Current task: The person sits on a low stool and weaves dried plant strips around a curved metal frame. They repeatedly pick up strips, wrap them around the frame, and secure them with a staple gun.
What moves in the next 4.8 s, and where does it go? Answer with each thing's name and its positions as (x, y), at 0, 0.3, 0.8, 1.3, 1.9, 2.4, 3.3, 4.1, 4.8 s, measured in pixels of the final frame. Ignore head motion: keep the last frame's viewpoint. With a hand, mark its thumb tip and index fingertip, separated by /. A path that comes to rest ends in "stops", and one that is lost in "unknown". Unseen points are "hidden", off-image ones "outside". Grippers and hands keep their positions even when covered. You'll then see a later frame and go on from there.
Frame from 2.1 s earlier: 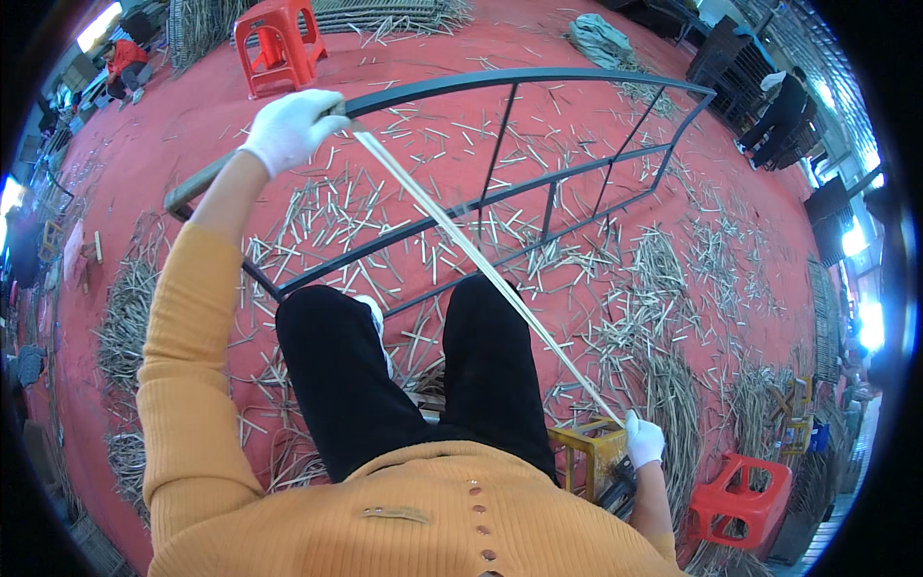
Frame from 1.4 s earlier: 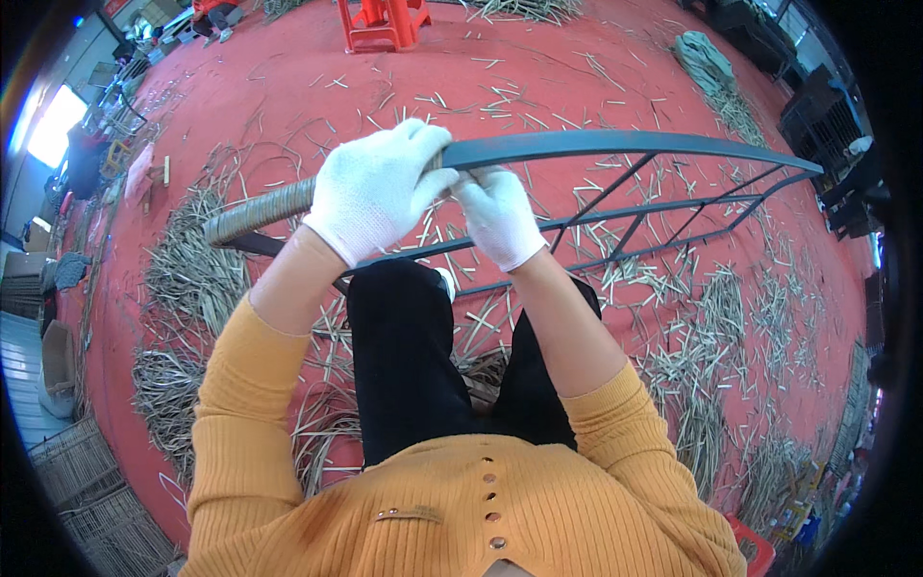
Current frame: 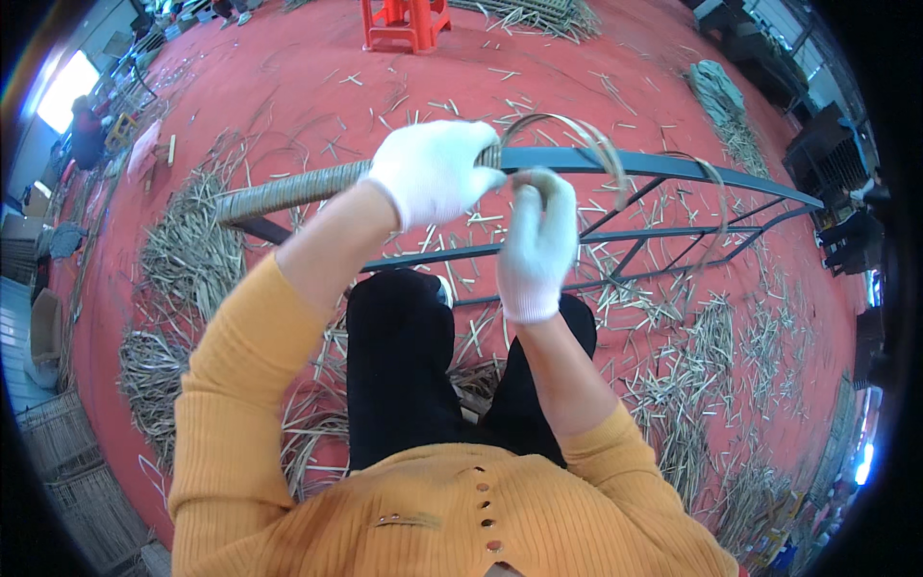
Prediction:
curved dark metal frame: (649, 164) (657, 156) (667, 154) (629, 105) (641, 120) (637, 160) (638, 156) (632, 149) (627, 140)
pair of dried plant strips: (577, 130) (589, 131) (500, 110) (496, 139) (551, 273) (449, 166) (480, 176) (508, 170) (497, 153)
left hand: (493, 174)/(479, 150) (491, 170)/(474, 157) (502, 163)/(505, 130) (487, 107)/(478, 97) (490, 111)/(478, 99) (452, 174)/(454, 141) (474, 158)/(462, 148) (484, 148)/(480, 129) (505, 153)/(490, 140)
right hand: (521, 187)/(524, 176) (489, 179)/(504, 159) (503, 54)/(512, 79) (506, 172)/(494, 180) (649, 411)/(648, 418) (459, 169)/(442, 170) (484, 180)/(476, 184) (526, 161)/(502, 178) (494, 179)/(481, 186)

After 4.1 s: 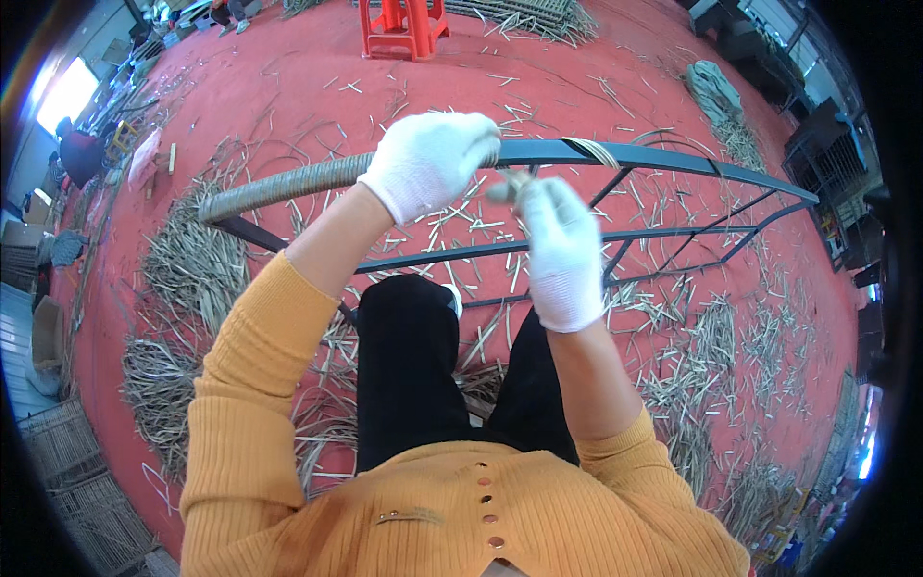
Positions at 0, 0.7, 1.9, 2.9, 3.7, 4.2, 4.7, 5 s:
curved dark metal frame: (632, 156) (626, 147) (601, 165) (604, 162) (616, 162) (589, 156) (632, 180) (606, 157)
pair of dried plant strips: (511, 179) (498, 161) (468, 195) (486, 129) (504, 126) (606, 154) (503, 168) (495, 132)
left hand: (487, 158)/(482, 138) (507, 162)/(491, 149) (445, 182)/(453, 150) (487, 189)/(495, 146) (499, 186)/(509, 143) (503, 174)/(497, 147) (468, 201)/(479, 157) (494, 178)/(494, 138)
right hand: (527, 170)/(505, 187) (496, 187)/(483, 194) (476, 212)/(457, 226) (486, 77)/(483, 102) (503, 63)/(498, 92) (507, 170)/(497, 158) (530, 129)/(508, 154) (496, 88)/(513, 85)

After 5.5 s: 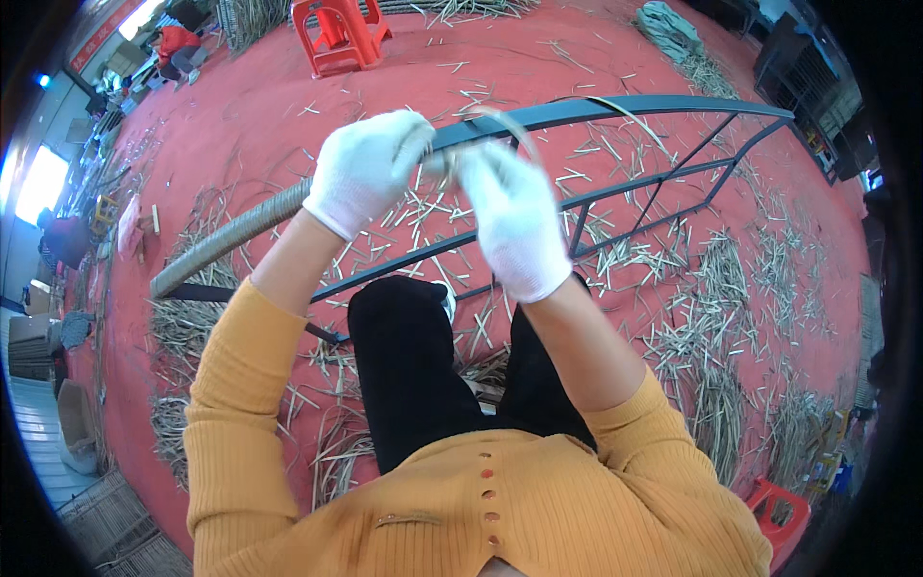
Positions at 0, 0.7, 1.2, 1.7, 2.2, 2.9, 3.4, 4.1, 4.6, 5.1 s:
curved dark metal frame: (531, 117) (494, 136) (464, 125) (447, 159) (473, 142) (555, 128) (476, 148) (467, 141) (475, 152) (477, 165)
pair of dried plant strips: (498, 123) (434, 136) (431, 203) (403, 129) (419, 155) (449, 210) (435, 187) (442, 101) (447, 186) (452, 113)
left hand: (429, 146)/(419, 142) (425, 172)/(416, 142) (382, 146)/(385, 121) (415, 192)/(406, 146) (425, 180)/(417, 155) (433, 179)/(418, 149) (432, 177)/(424, 147) (441, 168)/(428, 155) (443, 179)/(436, 148) (463, 186)/(449, 156)
right hand: (462, 143)/(444, 153) (435, 173)/(418, 165) (459, 258)/(452, 254) (378, 60)/(379, 91) (431, 182)/(420, 181) (481, 123)/(445, 126) (441, 198)/(435, 214) (529, 126)/(497, 133) (460, 200)/(449, 211) (479, 76)/(462, 90)

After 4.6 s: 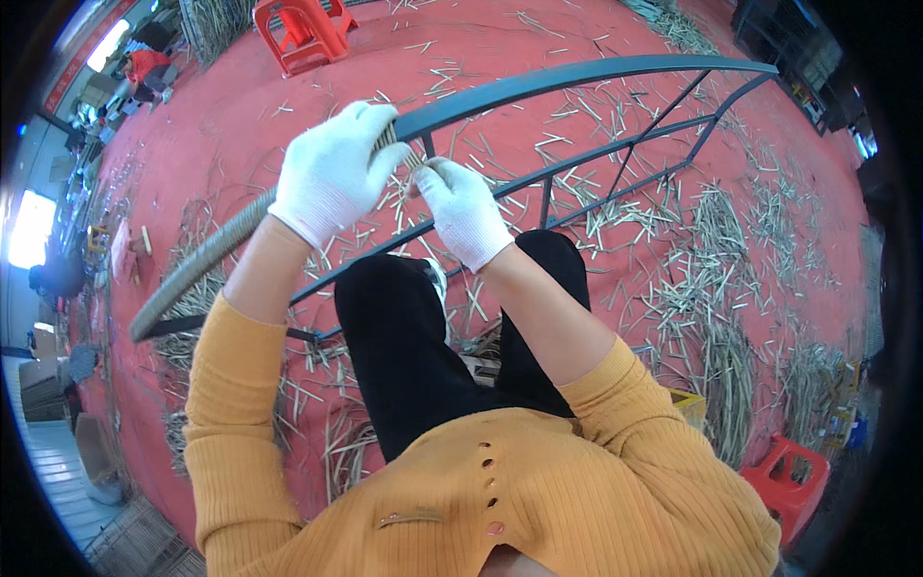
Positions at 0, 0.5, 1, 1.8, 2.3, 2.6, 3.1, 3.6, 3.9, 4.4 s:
curved dark metal frame: (428, 118) (432, 131) (433, 116) (419, 117) (403, 131) (399, 123) (393, 125) (411, 113) (393, 127) (394, 124)
pair of dried plant strips: (408, 157) (396, 82) (417, 156) (429, 159) (374, 98) (380, 102) (380, 140) (399, 118) (397, 99) (386, 93)
left hand: (399, 150)/(389, 120) (420, 153)/(402, 127) (419, 138)/(406, 156) (393, 148)/(382, 125) (395, 158)/(382, 120) (391, 149)/(385, 116) (377, 148)/(377, 107) (404, 131)/(384, 122) (415, 138)/(382, 128) (422, 135)/(378, 133)
right hand: (422, 169)/(414, 182) (416, 41)/(404, 59) (440, 149)/(437, 164) (431, 168)/(414, 193) (383, 81)/(374, 94) (404, 135)/(399, 106) (397, 144)/(389, 136) (438, 81)/(424, 126) (396, 115)/(393, 106) (380, 97)/(381, 98)

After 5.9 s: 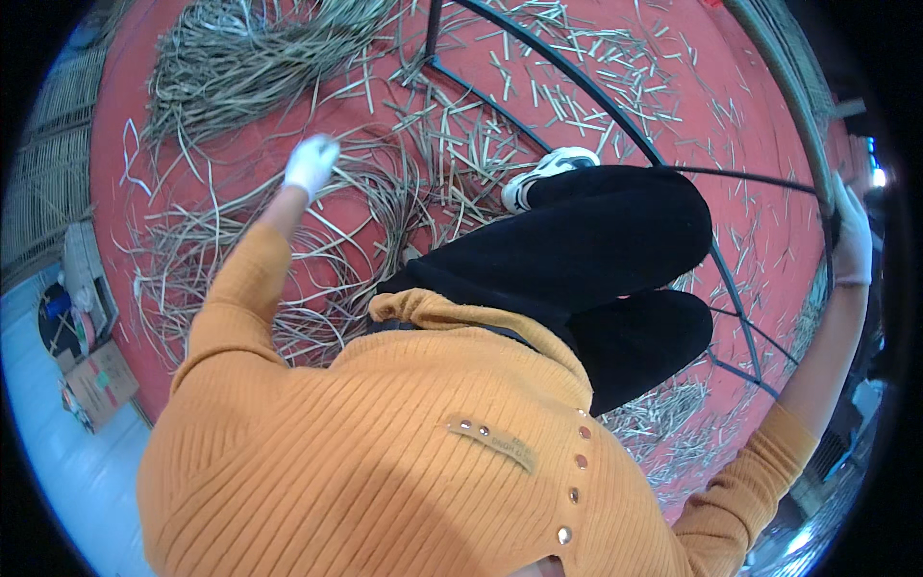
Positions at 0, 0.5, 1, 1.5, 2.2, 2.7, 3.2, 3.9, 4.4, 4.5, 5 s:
curved dark metal frame: (822, 188) (832, 201) (831, 190) (817, 168) (781, 208) (774, 220) (776, 215) (780, 205) (781, 209) (781, 205) (784, 195)
second pair of dried plant strips: hidden hidden (372, 238) (272, 318) (462, 205) (774, 83) (800, 164) (716, 7) (824, 169) (820, 119) (769, 15)
left hand: (343, 147)/(340, 150) (402, 226)/(395, 235) (375, 226)/(386, 224) (296, 285)/(295, 287) (753, 24)/(756, 28) outside (782, 127)/(774, 105) unknown
right hand: (835, 176)/(823, 174) (846, 194)/(835, 193) (841, 176)/(833, 165) (832, 158)/(820, 141) (808, 197)/(804, 193) (804, 208)/(791, 205) (805, 206)/(799, 196) (809, 197)/(803, 191) (810, 202)/(802, 197) (811, 199)/(801, 197) (816, 189)/(802, 193)

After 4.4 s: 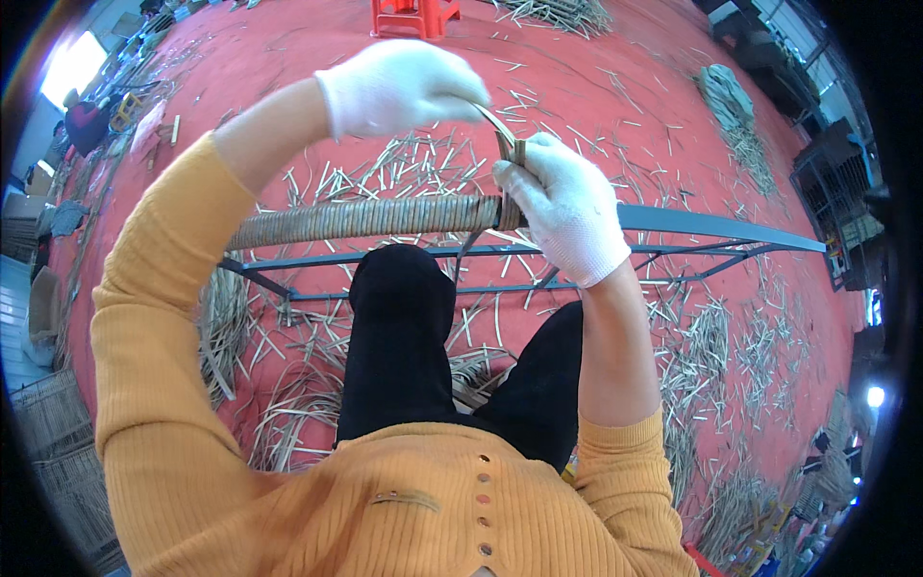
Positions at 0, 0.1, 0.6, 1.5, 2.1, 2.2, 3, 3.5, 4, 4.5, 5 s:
curved dark metal frame: (483, 213) (482, 210) (483, 194) (483, 201) (483, 208) (485, 208) (485, 221) (480, 221) (486, 202) stops
pair of dried plant strips: (511, 180) (507, 176) (508, 161) (509, 169) (512, 172) (512, 175) (537, 225) (518, 212) (518, 182) (519, 167) (516, 159)
second pair of dried plant strips: (490, 118) (437, 94) (322, 104) (474, 61) (482, 89) (492, 83) (533, 138) (530, 155) (516, 134) (453, 160) (540, 143)
left hand: (457, 112)/(466, 101) (378, 84)/(389, 75) (173, 152)/(192, 151) (286, 43)/(286, 58) (481, 61)/(494, 81) (491, 60)/(506, 82) (522, 167)/(513, 172) (526, 184)/(515, 182) (522, 176)/(523, 174) (511, 166)/(514, 168) (527, 175)/(513, 175)
right hand: (497, 170)/(501, 170) (496, 166)/(502, 168) (496, 148)/(506, 160) (499, 154)/(503, 154) (506, 158)/(497, 172) (507, 157)/(498, 175) (530, 230)/(528, 216) (520, 220)/(521, 203) (512, 162)/(518, 152) (505, 136)/(513, 132) (560, 230)/(562, 203)

